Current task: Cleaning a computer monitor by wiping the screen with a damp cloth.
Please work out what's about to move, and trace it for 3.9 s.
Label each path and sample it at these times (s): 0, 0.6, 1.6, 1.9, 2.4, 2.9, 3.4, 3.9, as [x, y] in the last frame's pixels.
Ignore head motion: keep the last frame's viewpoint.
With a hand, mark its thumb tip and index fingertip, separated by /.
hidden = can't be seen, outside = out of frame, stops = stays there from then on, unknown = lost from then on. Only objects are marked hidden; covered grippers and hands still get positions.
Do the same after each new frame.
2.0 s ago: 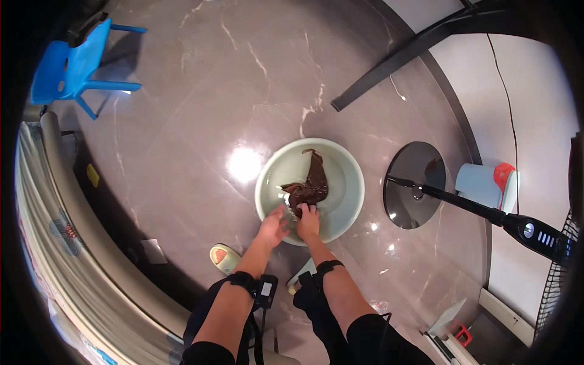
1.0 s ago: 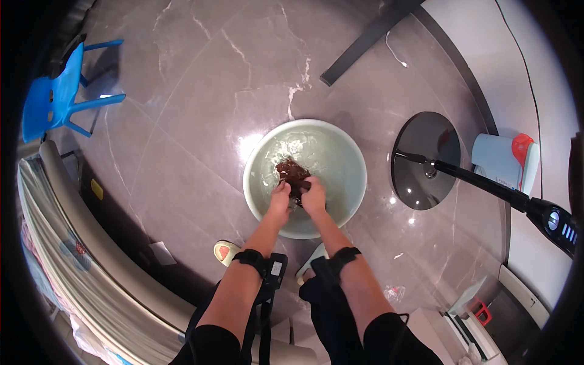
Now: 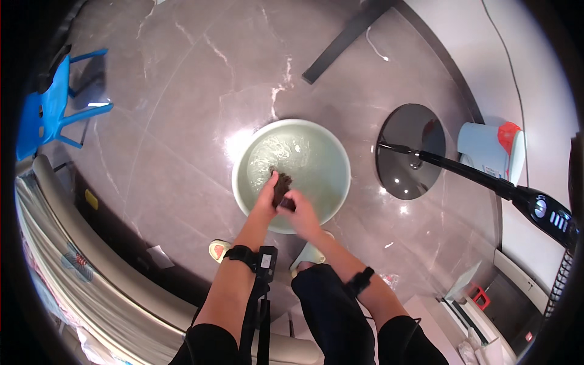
brown cloth: [283, 191] [291, 174] [308, 208] [305, 193] [311, 222] [312, 228] [299, 199] [252, 220]
left hand: [278, 176]/[281, 177] [274, 172]/[269, 169] [317, 222]/[311, 207] [309, 205]/[296, 187] [321, 226]/[327, 228] [327, 236]/[309, 221] [313, 218]/[296, 198] [278, 238]/[266, 228]
right hand: [282, 206]/[288, 197] [310, 181]/[311, 175] [299, 192]/[303, 187] [300, 182]/[305, 176] [312, 208]/[312, 197] [293, 214]/[311, 210] [302, 187]/[309, 184] [484, 213]/[483, 208]

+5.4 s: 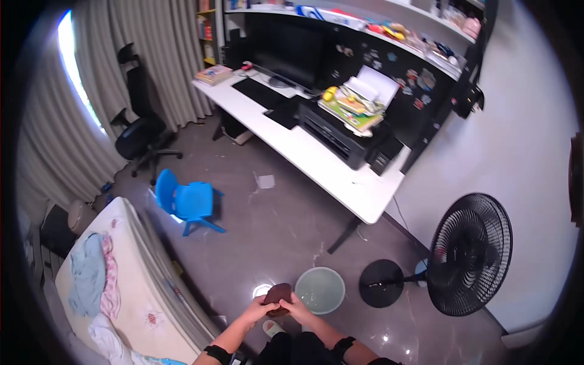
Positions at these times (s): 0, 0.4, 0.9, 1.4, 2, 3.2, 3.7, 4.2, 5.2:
brown cloth: [277, 297] [261, 245] [233, 148] [245, 122] [302, 78] [238, 25] [319, 59] [291, 42] [289, 39]
left hand: [279, 306]/[277, 299] [232, 260]/[229, 252] [228, 152]/[228, 152] [234, 124]/[240, 117] [254, 73]/[258, 69] [254, 47]/[256, 46] [242, 38]/[245, 38] stops
right hand: [280, 301]/[280, 292] [289, 240]/[295, 233] [254, 160]/[259, 139] [251, 125]/[256, 117] [307, 74]/[315, 75] [240, 26]/[240, 24] [322, 55]/[327, 56] [288, 46]/[294, 39] [288, 40]/[292, 37]

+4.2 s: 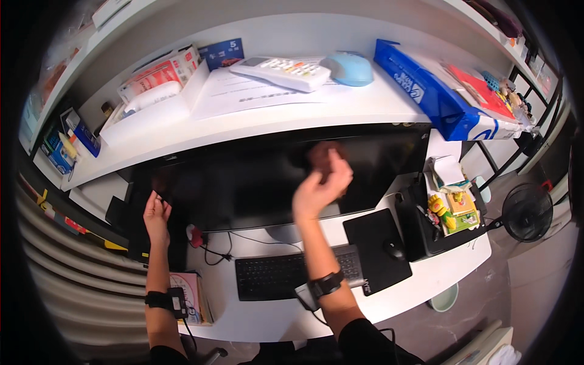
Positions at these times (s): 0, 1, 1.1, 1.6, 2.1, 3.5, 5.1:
brown cloth: [325, 160] [324, 158] [242, 178] [356, 191] [201, 176] [234, 235] [395, 163]
left hand: [157, 200]/[156, 190] [158, 204]/[161, 188] [159, 206]/[161, 188] [164, 206]/[166, 207] [154, 202]/[154, 202] [157, 194]/[157, 201] [169, 202]/[175, 195]
right hand: [320, 172]/[331, 150] [318, 161]/[330, 151] [240, 195]/[236, 175] [354, 197]/[362, 183] [200, 188]/[193, 171] [246, 240]/[236, 227] [386, 172]/[401, 158]

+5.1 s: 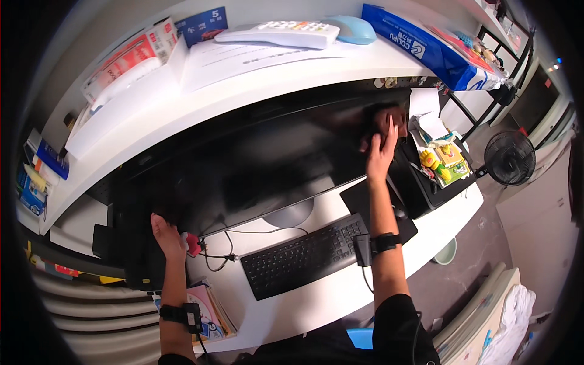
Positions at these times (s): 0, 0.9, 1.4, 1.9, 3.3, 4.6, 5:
brown cloth: [385, 124] [347, 173] [242, 268] [244, 262] [183, 195] [202, 227] [143, 202]
left hand: [155, 216]/[160, 207] [153, 218]/[157, 209] [219, 258]/[222, 248] [256, 275]/[258, 266] [142, 207]/[161, 197] [151, 236]/[160, 223] [157, 218]/[159, 205]
right hand: [379, 135]/[390, 119] [328, 184]/[338, 166] [243, 260]/[240, 239] [274, 247]/[253, 249] [177, 211]/[170, 187] [211, 242]/[204, 234] [154, 209]/[141, 195]

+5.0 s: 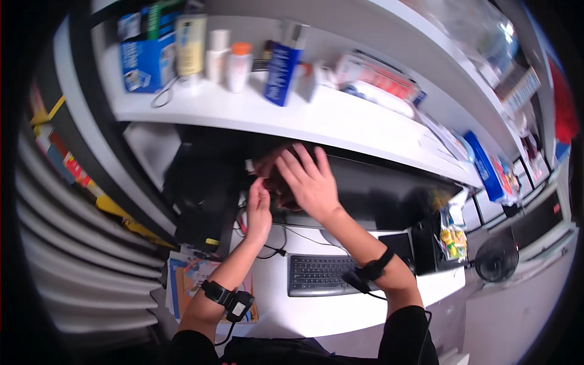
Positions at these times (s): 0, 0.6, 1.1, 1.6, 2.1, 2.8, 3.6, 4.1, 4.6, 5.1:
brown cloth: [281, 171] [413, 194] [441, 206] [392, 239] [427, 207] [392, 220] [386, 233] [389, 237] [316, 237] [353, 228]
left hand: [262, 189]/[264, 178] [259, 180]/[265, 188] [241, 180]/[247, 174] [242, 176]/[248, 170] [253, 177]/[258, 171] [253, 177]/[260, 171] [250, 175]/[259, 173] [248, 177]/[258, 173] [257, 179]/[266, 173] [263, 181]/[268, 178]
right hand: [290, 183]/[283, 164] [419, 189]/[430, 179] [434, 208]/[445, 204] [407, 228]/[407, 227] [398, 203]/[423, 200] [377, 212]/[390, 212] [382, 225]/[392, 229] [394, 227]/[390, 226] [302, 229]/[313, 227] [347, 220]/[359, 216]

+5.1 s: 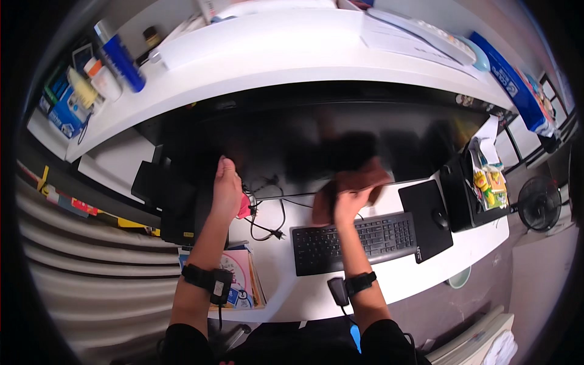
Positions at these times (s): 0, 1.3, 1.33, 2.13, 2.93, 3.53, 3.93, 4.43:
brown cloth: [349, 188] [380, 185] [382, 182] [372, 183] [396, 187] [392, 177] [418, 164] [299, 212]
left hand: [223, 161]/[231, 156] [215, 163]/[222, 160] [214, 165]/[222, 160] [211, 163]/[224, 152] [215, 163]/[226, 152] [209, 164]/[223, 155] [212, 162]/[225, 151] [209, 169]/[218, 162]
right hand: [338, 180]/[356, 171] [390, 176]/[406, 168] [389, 172]/[405, 162] [364, 193]/[376, 178] [404, 181]/[418, 175] [393, 168]/[415, 160] [407, 163]/[417, 157] [314, 214]/[315, 199]

